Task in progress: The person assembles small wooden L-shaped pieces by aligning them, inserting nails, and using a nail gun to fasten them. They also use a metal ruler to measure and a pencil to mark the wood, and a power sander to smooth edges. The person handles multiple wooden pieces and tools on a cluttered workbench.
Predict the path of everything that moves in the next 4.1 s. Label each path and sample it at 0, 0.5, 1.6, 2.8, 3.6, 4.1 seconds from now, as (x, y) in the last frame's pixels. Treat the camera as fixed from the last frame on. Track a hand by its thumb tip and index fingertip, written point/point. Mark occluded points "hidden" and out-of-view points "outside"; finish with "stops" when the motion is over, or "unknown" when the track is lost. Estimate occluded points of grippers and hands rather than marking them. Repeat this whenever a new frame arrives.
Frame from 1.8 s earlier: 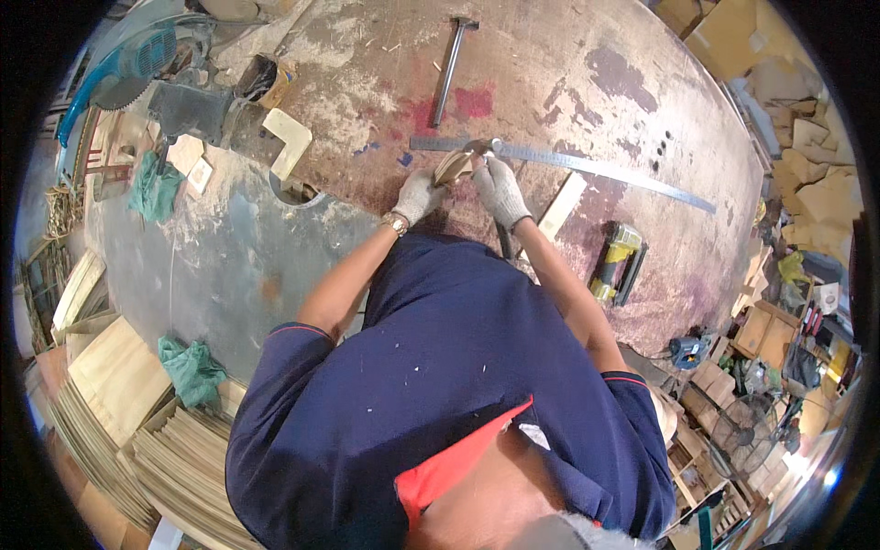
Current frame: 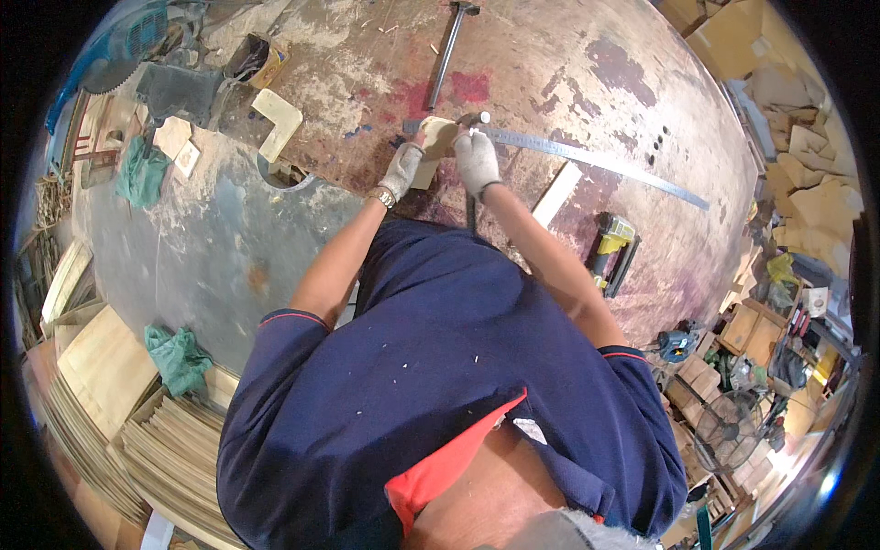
large L-shaped plywood piece: (435, 143) (443, 155) (456, 138) (401, 119) (549, 166) (549, 179)
black-handled claw hammer: (470, 176) (492, 173) (466, 188) hidden (498, 231) (498, 231)
left hand: (419, 142)/(422, 140) (435, 139)/(441, 138) (408, 128)/(442, 147) (354, 124)/(396, 130) (552, 139)/(536, 174) (555, 153)/(534, 191)
right hand: (460, 130)/(461, 141) (467, 129)/(471, 147) (437, 157)/(441, 153) (482, 192)/(489, 174) (524, 284)/(521, 285) (539, 252)/(539, 255)

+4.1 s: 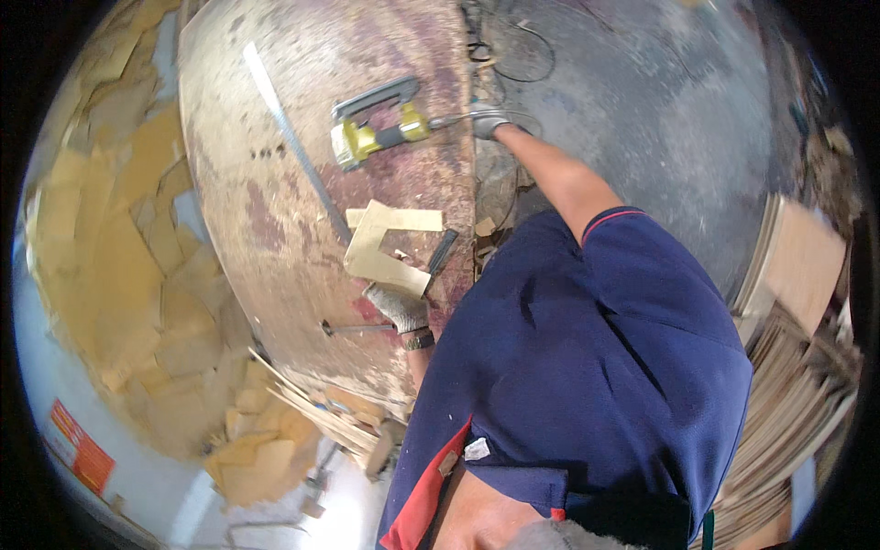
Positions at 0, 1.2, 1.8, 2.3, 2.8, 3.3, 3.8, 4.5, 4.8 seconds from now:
large L-shaped plywood piece: (369, 258) (364, 298) (358, 314) (369, 297) (322, 341) (309, 354) (322, 361) (379, 314) (372, 340)
red-and-black pliers: hidden (398, 268) (396, 273) (393, 241) (382, 319) (369, 343) (387, 333) (403, 270) (420, 205)
left hand: (348, 284)/(388, 256) (358, 316)/(385, 285) (353, 339)/(388, 308) (362, 323)/(389, 287) (330, 364)/(335, 321) (320, 383)/(325, 330) (314, 384)/(314, 341) (359, 328)/(363, 323) (366, 340)/(364, 339)
right hand: (463, 124)/(467, 117) (424, 276)/(410, 268) (418, 286)/(428, 286) (409, 233)/(397, 228) (413, 320)/(403, 316) (386, 348)/(402, 346) (403, 343)/(420, 320) (411, 261)/(403, 254) (440, 208)/(429, 201)

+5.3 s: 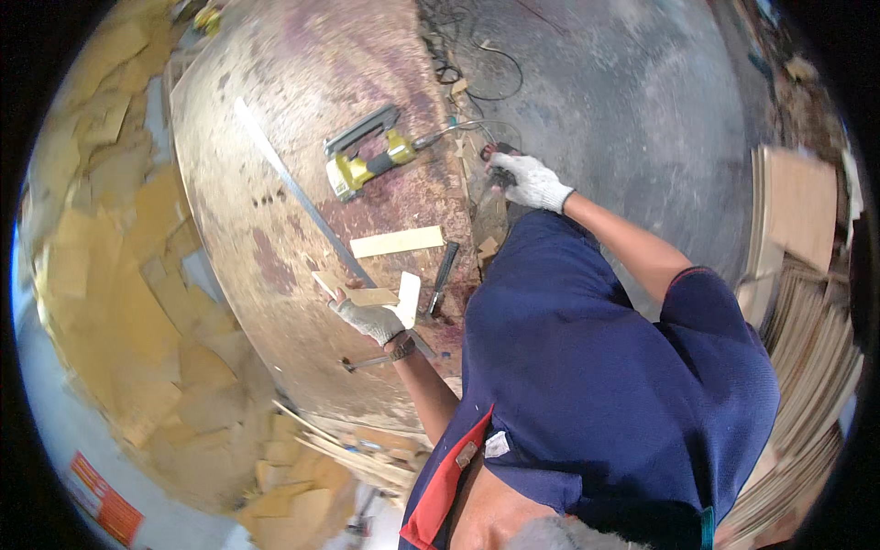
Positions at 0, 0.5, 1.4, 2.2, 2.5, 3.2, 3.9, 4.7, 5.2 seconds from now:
large L-shaped plywood piece: (346, 294) (347, 246) (402, 276) (427, 329) (435, 358) (424, 351) (418, 363) (375, 355) (347, 335)
straight plywood strip: (397, 242) (397, 242) (397, 242) (397, 242) (397, 242) (397, 242) (397, 242) (377, 240) (387, 279)
red-and-black pliers: (500, 159) (467, 142) hidden hidden hidden hidden hidden hidden hidden
thin metal-shaft hand tool: hidden hidden hidden (432, 297) (431, 307) (428, 331) (427, 323) hidden hidden
left hand: (334, 294)/(337, 285) (327, 237)/(341, 228) (370, 281)/(395, 254) (467, 316)/(432, 311) (448, 353)/(448, 342) (435, 352)/(433, 337) (428, 354)/(430, 344) (396, 343)/(393, 338) (368, 324)/(372, 315)
right hand: (502, 184)/(489, 164) (458, 147)/(464, 146) (450, 153)/(451, 149) (439, 288)/(440, 284) (439, 328)/(440, 322) (435, 334)/(431, 333) (449, 322)/(446, 326) (407, 230)/(382, 216) (389, 270)/(376, 266)

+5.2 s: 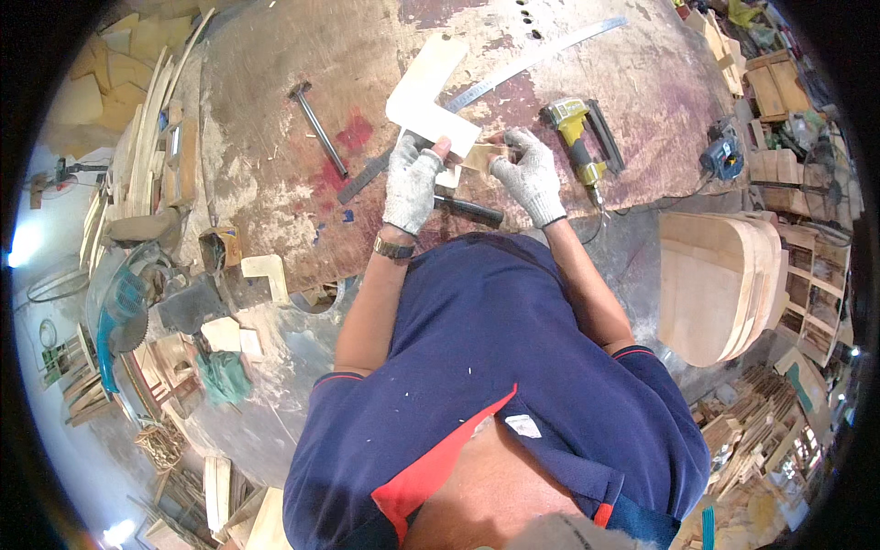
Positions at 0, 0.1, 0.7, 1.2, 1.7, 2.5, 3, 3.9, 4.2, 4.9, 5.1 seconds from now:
large L-shaped plywood piece: (418, 104) (417, 101) (409, 90) (406, 85) (398, 96) (384, 108) (383, 110) (421, 89) stops
straight plywood strip: (481, 155) (480, 156) (468, 154) (471, 146) (456, 152) (450, 158) stops
left hand: (445, 137)/(443, 138) (444, 136)/(443, 138) (435, 123)/(434, 124) (436, 118)/(433, 118) (426, 115)/(431, 107) (417, 128)/(417, 121) (418, 132)/(418, 123) (445, 149)/(438, 134) (442, 145)/(439, 135) (450, 146)/(444, 146) (444, 149)/(440, 151)
right hand: (496, 160)/(496, 144) (491, 159)/(488, 148) (477, 140)/(476, 122) (474, 143)/(482, 95) (472, 138)/(470, 135) (472, 139)/(470, 128) (477, 116)/(473, 125) (455, 113)/(456, 124) (456, 115)/(453, 120) (458, 125)/(459, 133) (456, 130)/(459, 141)

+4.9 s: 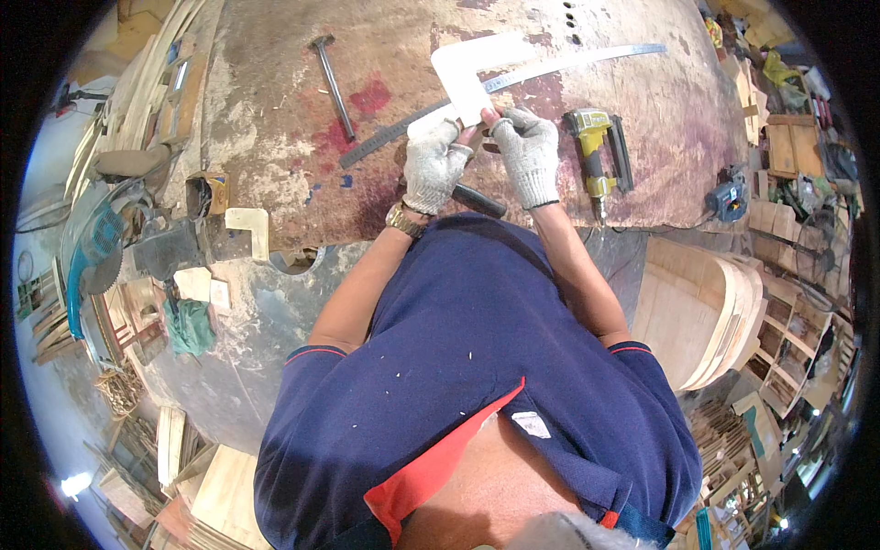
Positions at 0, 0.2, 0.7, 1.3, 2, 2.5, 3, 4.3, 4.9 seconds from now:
yellow-green pneumatic nail gun: (597, 150) (597, 150) (597, 150) (597, 150) (597, 150) (602, 144) (608, 140) (545, 135) (529, 140)
left hand: (473, 130)/(466, 128) (466, 132)/(461, 133) (455, 108)/(455, 123) (450, 110)/(448, 125) (455, 108)/(454, 122) (456, 106)/(455, 120) (466, 114)/(465, 123) (476, 110)/(477, 115) (476, 111)/(477, 117)
right hand: (487, 111)/(485, 119) (483, 116)/(483, 127) (482, 122)/(477, 118) (489, 143)/(481, 124) (491, 138)/(484, 120) (568, 131)/(583, 120) (603, 143)/(603, 132) (552, 147)/(547, 113) (539, 157)/(533, 127)

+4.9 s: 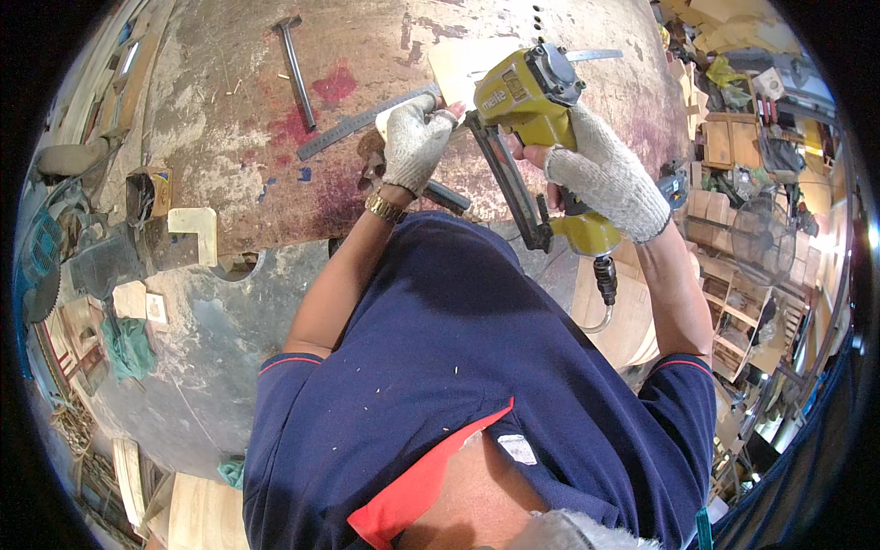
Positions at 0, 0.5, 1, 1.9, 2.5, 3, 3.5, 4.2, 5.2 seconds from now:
large L-shaped plywood piece: (454, 66) (449, 66) (356, 94) (394, 492) (389, 492) (346, 477) (347, 476) (313, 393) (255, 334)
straight plywood strip: hidden (455, 133) (444, 169) (446, 477) (423, 482) (430, 482) (425, 473) (390, 444) (309, 397)
yellow-green pneumatic nail gun: (542, 140) (598, 146) (558, 137) (558, 161) stops
left hand: (460, 105)/(456, 111) (449, 107)/(447, 105) (337, 165)/(356, 141) (419, 496)/(406, 472) (431, 487)/(419, 482) (406, 467)/(402, 473) (399, 454)/(394, 466) (390, 396)/(375, 406) (318, 367)/(293, 365)
right hand: (544, 157)/(533, 127) (599, 157)/(600, 118) (550, 150)/(562, 122) (450, 480)/(444, 479) (421, 482)/(413, 475) (377, 439)/(390, 430) (374, 447)/(374, 450) (349, 377)/(349, 387) (295, 337)/(275, 332)

